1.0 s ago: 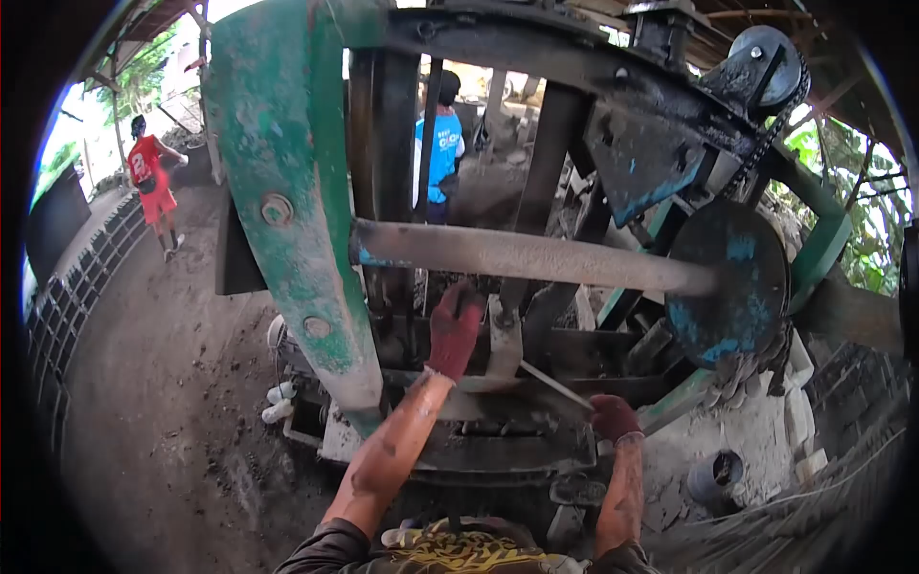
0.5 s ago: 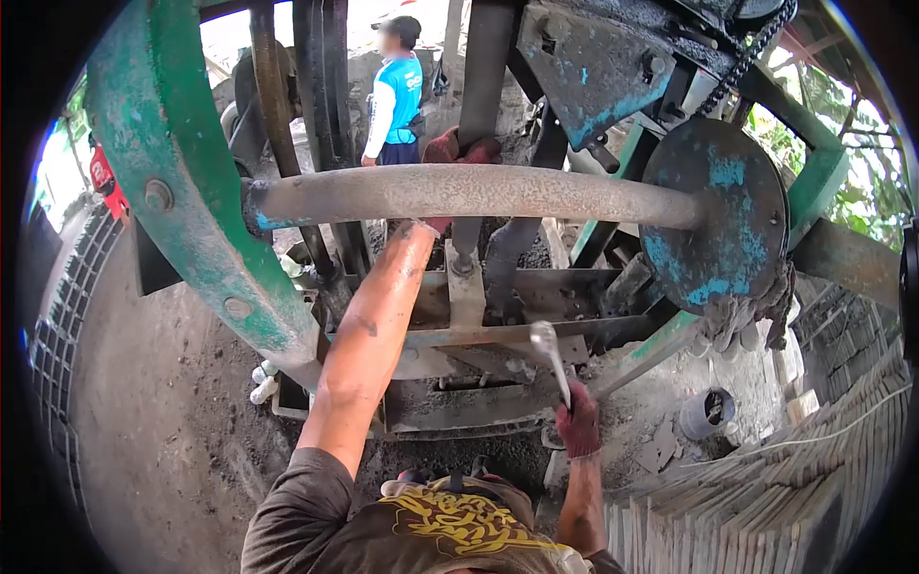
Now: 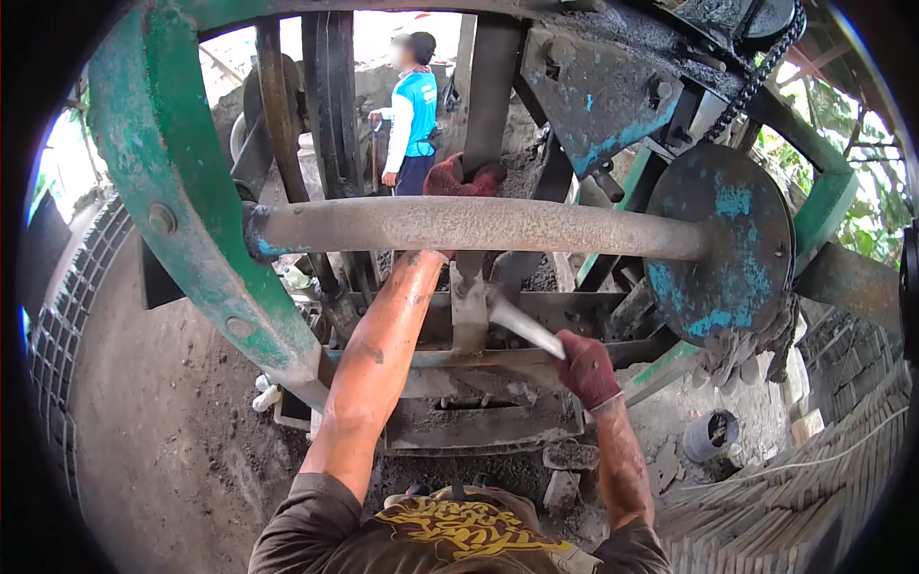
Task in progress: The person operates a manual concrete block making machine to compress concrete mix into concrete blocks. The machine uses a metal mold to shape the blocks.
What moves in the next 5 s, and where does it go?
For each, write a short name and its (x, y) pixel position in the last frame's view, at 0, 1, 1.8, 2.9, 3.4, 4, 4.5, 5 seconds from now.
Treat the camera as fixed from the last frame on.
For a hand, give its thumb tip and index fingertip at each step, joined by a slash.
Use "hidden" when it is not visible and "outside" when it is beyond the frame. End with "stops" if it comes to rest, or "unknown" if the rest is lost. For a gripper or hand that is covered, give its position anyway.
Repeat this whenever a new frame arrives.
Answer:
silver wrench: (534, 331) (512, 349) (514, 361) stops
left hand: (500, 170)/(490, 170) (496, 167)/(480, 170) (446, 296)/(455, 301) (454, 285)/(460, 286) (453, 287)/(455, 285) (458, 298)/(473, 289) (457, 295)/(474, 293) (462, 306)/(470, 295)
right hand: (556, 352)/(560, 340) (532, 342)/(535, 335) (544, 395)/(549, 377) (560, 394)/(570, 390) (566, 399)/(569, 390) (565, 401)/(590, 395) (553, 391)/(575, 395) (561, 392)/(577, 394)

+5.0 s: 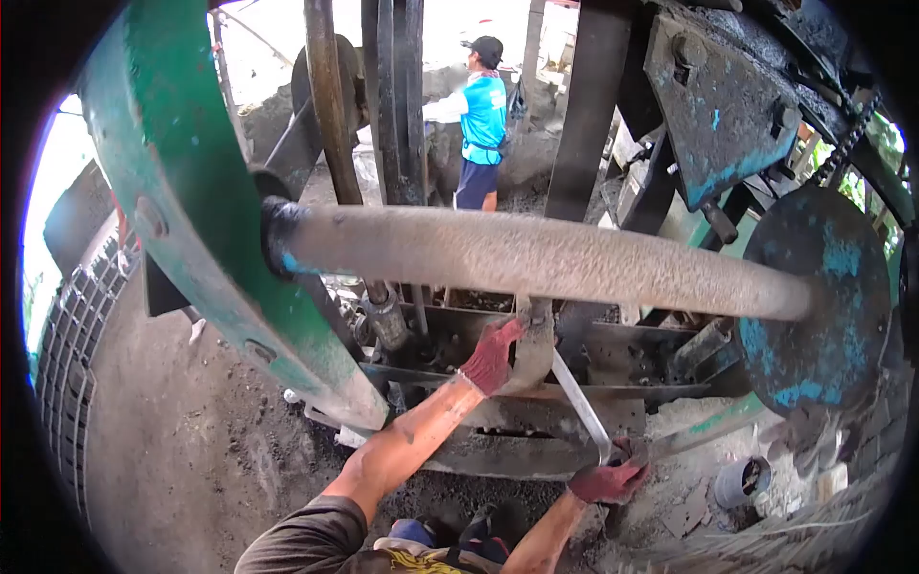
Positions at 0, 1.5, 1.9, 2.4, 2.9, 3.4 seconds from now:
silver wrench: (580, 403) (592, 381) (595, 378) (595, 371) (599, 376) (612, 387)
left hand: (528, 337)/(538, 324) (525, 326)/(532, 329) (521, 326)/(526, 327) (524, 325)/(527, 324) (513, 354)/(517, 329) (508, 365)/(511, 343)
right hand: (622, 443)/(636, 444) (675, 429)/(675, 416) (680, 419)/(679, 410) (683, 405)/(678, 395) stops

